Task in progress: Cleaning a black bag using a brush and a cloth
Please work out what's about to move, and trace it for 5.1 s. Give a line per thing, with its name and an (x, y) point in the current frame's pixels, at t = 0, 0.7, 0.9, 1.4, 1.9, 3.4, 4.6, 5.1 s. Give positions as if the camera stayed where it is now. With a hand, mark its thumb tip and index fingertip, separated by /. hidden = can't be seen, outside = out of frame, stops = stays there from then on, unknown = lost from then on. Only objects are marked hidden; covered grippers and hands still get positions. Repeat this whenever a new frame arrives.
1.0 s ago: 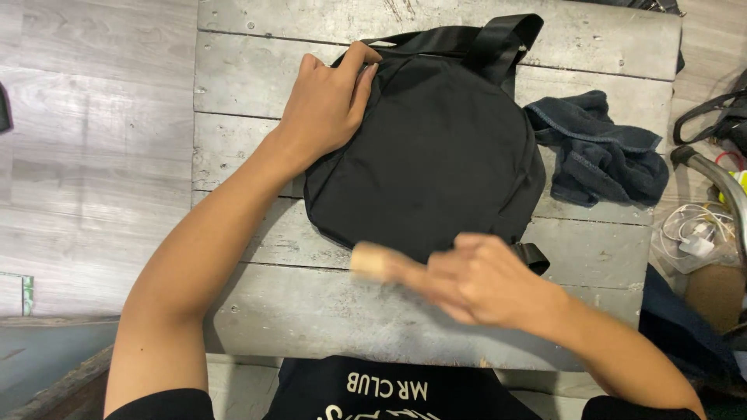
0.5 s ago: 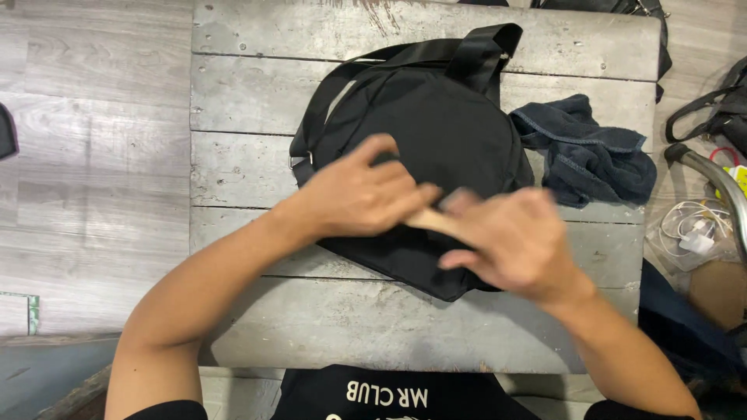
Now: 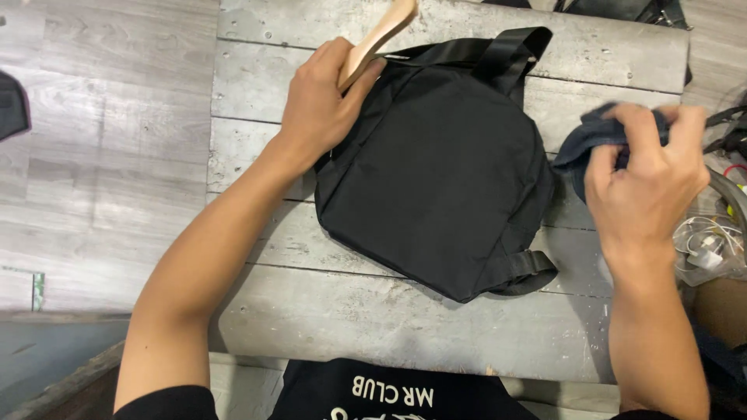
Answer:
black backpack: (434, 175) (434, 175) (434, 175) (434, 175) (434, 175) (434, 175) (434, 175) (429, 118)
wooden brush: (366, 49) (386, 74) (391, 73) (392, 78) (394, 81) (394, 74) (638, 108) (573, 138)
dark blue cloth: (607, 146) (433, 105) (365, 210) (394, 230) (446, 200) (460, 181) (638, 135) (638, 135)
left hand: (378, 63)/(351, 77) (384, 84)/(360, 77) (380, 87)/(363, 77) (383, 90)/(366, 80) (381, 90)/(366, 82) (386, 86)/(364, 79) (482, 333)/(529, 246) (430, 268)/(448, 205)
right hand: (620, 141)/(611, 115) (455, 118)/(413, 113) (388, 242)/(347, 257) (414, 256)/(377, 265) (475, 216)/(429, 230) (514, 205)/(464, 216) (644, 123)/(637, 123) (581, 150)/(580, 155)

